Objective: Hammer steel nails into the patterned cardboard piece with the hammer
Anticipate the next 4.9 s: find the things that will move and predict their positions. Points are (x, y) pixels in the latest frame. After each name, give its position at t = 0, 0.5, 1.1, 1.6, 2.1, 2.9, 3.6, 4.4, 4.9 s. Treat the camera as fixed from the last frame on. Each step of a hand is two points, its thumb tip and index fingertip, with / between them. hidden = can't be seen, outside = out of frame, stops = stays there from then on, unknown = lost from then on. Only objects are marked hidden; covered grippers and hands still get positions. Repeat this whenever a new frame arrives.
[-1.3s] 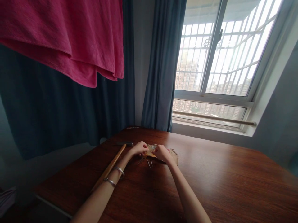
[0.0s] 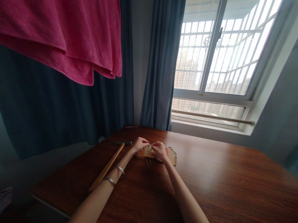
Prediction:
patterned cardboard piece: (156, 153) (156, 153) (156, 153) (156, 153) (156, 153) (156, 153) (151, 151) (154, 147) (152, 146)
steel nail: hidden (136, 152) (130, 160) hidden hidden hidden (131, 158) stops
left hand: (150, 144)/(149, 144) (140, 152)/(137, 153) (133, 159)/(129, 156) (151, 148)/(152, 148) (153, 146)/(152, 147) (137, 161)/(134, 161) (141, 157)/(137, 156) (148, 143)/(151, 142) (152, 141)/(152, 143)
right hand: (154, 147)/(153, 148) (150, 163)/(149, 164) (155, 149)/(155, 148) (154, 149)/(152, 149) (155, 149)/(153, 149) (148, 166)/(149, 168) (155, 158)/(157, 150) (156, 154)/(159, 144) (155, 154)/(159, 143)

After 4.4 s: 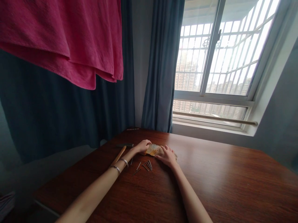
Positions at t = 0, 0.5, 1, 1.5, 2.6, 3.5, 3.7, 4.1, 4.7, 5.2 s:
patterned cardboard piece: (156, 151) (155, 150) (153, 151) (154, 151) (207, 179) (204, 175) (202, 175) (200, 176) (204, 180) (204, 180)
left hand: (149, 146)/(152, 145) (153, 143)/(154, 145) (152, 144)/(151, 146) (154, 146)/(153, 147) (200, 167)/(194, 168) (195, 173)/(191, 166) (194, 176)/(188, 170) (189, 174)/(187, 170) (133, 158)/(131, 159) (135, 161)/(132, 161)
right hand: (157, 157)/(161, 147) (157, 157)/(160, 146) (156, 156)/(159, 147) (156, 157)/(160, 145) (209, 172)/(206, 167) (205, 170)/(202, 167) (204, 169)/(203, 168) (205, 170)/(205, 170) (205, 165)/(202, 164) (206, 166)/(203, 166)

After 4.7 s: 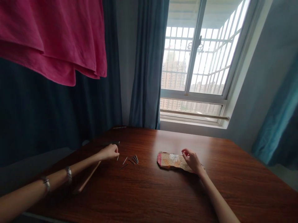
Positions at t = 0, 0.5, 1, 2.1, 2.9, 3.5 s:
wooden-handled hammer: (90, 175) (90, 175) (90, 175) (90, 175) (90, 175) (99, 161)
steel nail: (118, 158) (117, 157) (149, 148) (171, 153) stops
left hand: (118, 154)/(116, 155) (120, 157)/(117, 157) (149, 148)/(149, 149) (171, 153)/(171, 154) (168, 153)/(168, 158) (170, 156)/(171, 156)
right hand: (184, 154)/(182, 153) (184, 155)/(182, 155) (185, 154)/(183, 155) (189, 154)/(186, 153) (118, 165)/(120, 156) (73, 190)/(89, 174)

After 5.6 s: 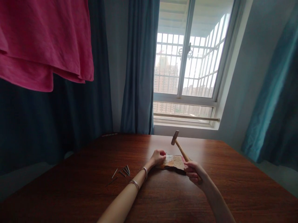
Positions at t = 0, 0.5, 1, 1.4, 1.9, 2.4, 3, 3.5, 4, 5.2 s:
wooden-handled hammer: (183, 154) (182, 159) (178, 162) (176, 162) stops
right hand: (185, 162)/(189, 166) (187, 164)/(185, 171) (184, 170)/(182, 178) (182, 171)/(179, 179) (180, 171)/(179, 180) (180, 172)/(179, 179) stops

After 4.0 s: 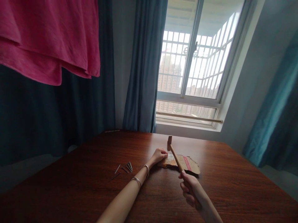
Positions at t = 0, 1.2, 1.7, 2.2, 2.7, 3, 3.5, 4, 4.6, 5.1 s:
wooden-handled hammer: (178, 162) (178, 162) (178, 162) (178, 162) (177, 161) (177, 162) (177, 163) (197, 165) (216, 178) (214, 174)
left hand: (167, 155)/(168, 156) (167, 155)/(168, 157) (167, 155)/(167, 157) (167, 155)/(168, 157) (167, 155)/(167, 158) (167, 155)/(168, 157) (167, 155)/(168, 156) (166, 154)/(168, 150) (158, 147)/(161, 145) (157, 148)/(159, 146)
right hand: (183, 169)/(180, 177) (183, 168)/(181, 176) (182, 169)/(181, 178) (182, 169)/(180, 177) (181, 168)/(180, 175) (181, 169)/(180, 176) (180, 168)/(179, 177) (198, 177)/(202, 185) (216, 187)/(220, 196) (216, 185)/(218, 192)

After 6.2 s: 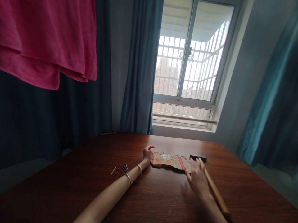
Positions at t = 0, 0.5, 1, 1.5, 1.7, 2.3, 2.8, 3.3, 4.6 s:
steel nail: (113, 171) (113, 171) (112, 171) (111, 171) (111, 170) (122, 162) (160, 162) (166, 163) (173, 154)
left hand: (152, 150)/(154, 148) (153, 150)/(155, 149) (140, 155)/(142, 157) (115, 169)/(111, 170) (113, 170)/(112, 168) (123, 162)/(120, 163) (161, 160)/(160, 163) (168, 163)/(167, 165) (156, 147)/(158, 146)
right hand: (188, 169)/(191, 159) (173, 162)/(174, 158) (173, 162)/(174, 159) (174, 163)/(174, 160) (174, 163)/(175, 160) (175, 162)/(175, 156) (168, 161)/(165, 161) (168, 162)/(165, 162) (173, 154)/(172, 155)

